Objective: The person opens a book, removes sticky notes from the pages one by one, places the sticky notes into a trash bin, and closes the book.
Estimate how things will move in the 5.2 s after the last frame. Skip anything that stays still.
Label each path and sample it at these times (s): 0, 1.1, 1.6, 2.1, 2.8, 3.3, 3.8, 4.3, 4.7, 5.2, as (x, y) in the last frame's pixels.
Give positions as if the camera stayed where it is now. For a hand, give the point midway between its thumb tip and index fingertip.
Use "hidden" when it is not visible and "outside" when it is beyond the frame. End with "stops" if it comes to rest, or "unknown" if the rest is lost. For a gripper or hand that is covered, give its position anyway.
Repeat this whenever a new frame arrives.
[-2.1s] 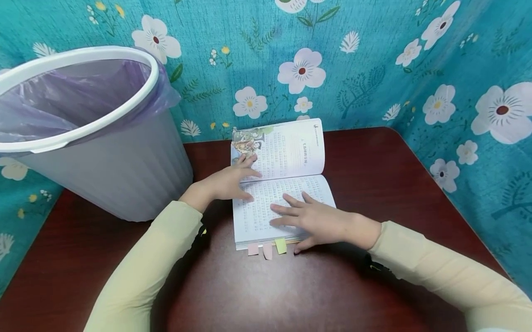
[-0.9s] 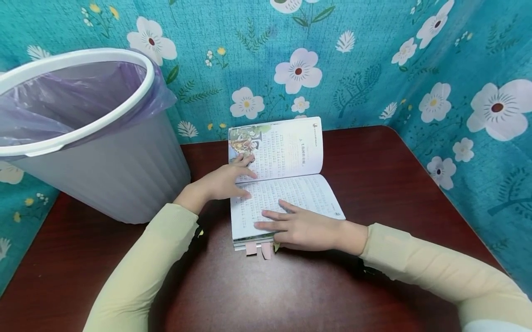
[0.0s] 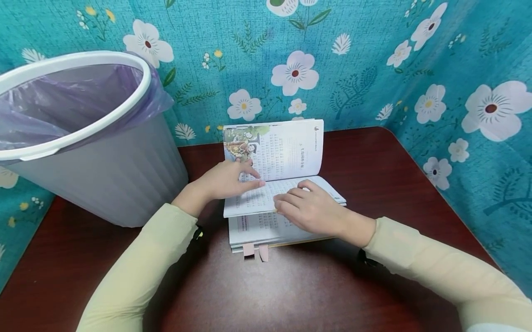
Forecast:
left hand: (265, 182) (249, 170) (247, 161) (239, 145) (234, 153) (233, 161) (255, 185) (263, 202) (271, 202) (284, 198)
right hand: (282, 206) (278, 164) (284, 195) (292, 217) (301, 186) (302, 185) (301, 180) stops

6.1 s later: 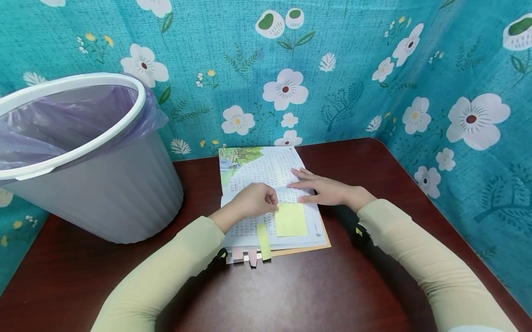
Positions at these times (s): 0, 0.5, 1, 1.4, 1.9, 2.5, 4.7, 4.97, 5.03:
square yellow sticky note: (291, 219) (291, 222) (295, 219) (295, 207) (290, 200) (266, 189) hidden hidden hidden
left hand: (282, 210) (284, 214) (286, 213) (281, 204) (266, 191) (237, 180) unknown

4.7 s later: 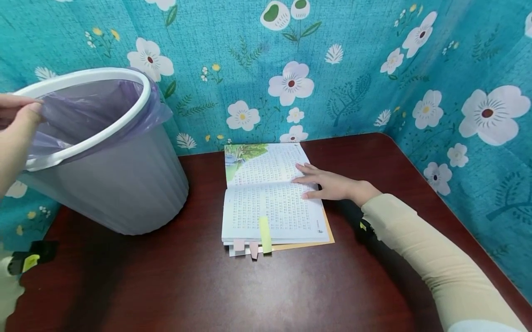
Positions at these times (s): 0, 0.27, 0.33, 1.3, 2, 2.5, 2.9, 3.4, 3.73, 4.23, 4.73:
yellow sticky strip: (265, 234) (265, 234) (265, 234) (265, 234) (264, 233) (263, 228) (262, 227) (261, 225) (260, 225) (260, 229) (254, 213)

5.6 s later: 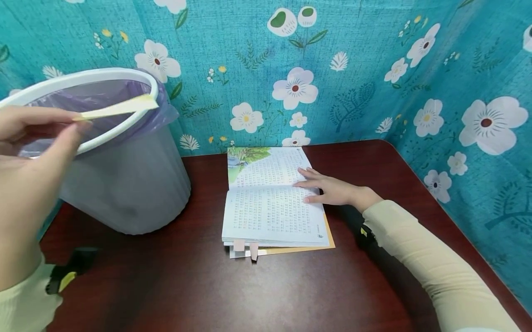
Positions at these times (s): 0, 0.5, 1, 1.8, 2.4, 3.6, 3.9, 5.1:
yellow sticky strip: (144, 155) (71, 111) hidden hidden hidden hidden hidden hidden

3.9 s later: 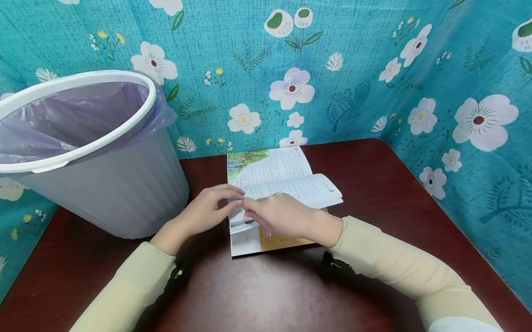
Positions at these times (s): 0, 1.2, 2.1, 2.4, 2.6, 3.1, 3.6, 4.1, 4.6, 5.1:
left hand: (248, 204) (240, 193) (241, 190) (246, 192) (248, 188) (238, 156) (254, 205) (255, 208) stops
right hand: (252, 217) (279, 194) (280, 198) (279, 191) (278, 199) (285, 225) (284, 236) (280, 241) (286, 212) (298, 204)

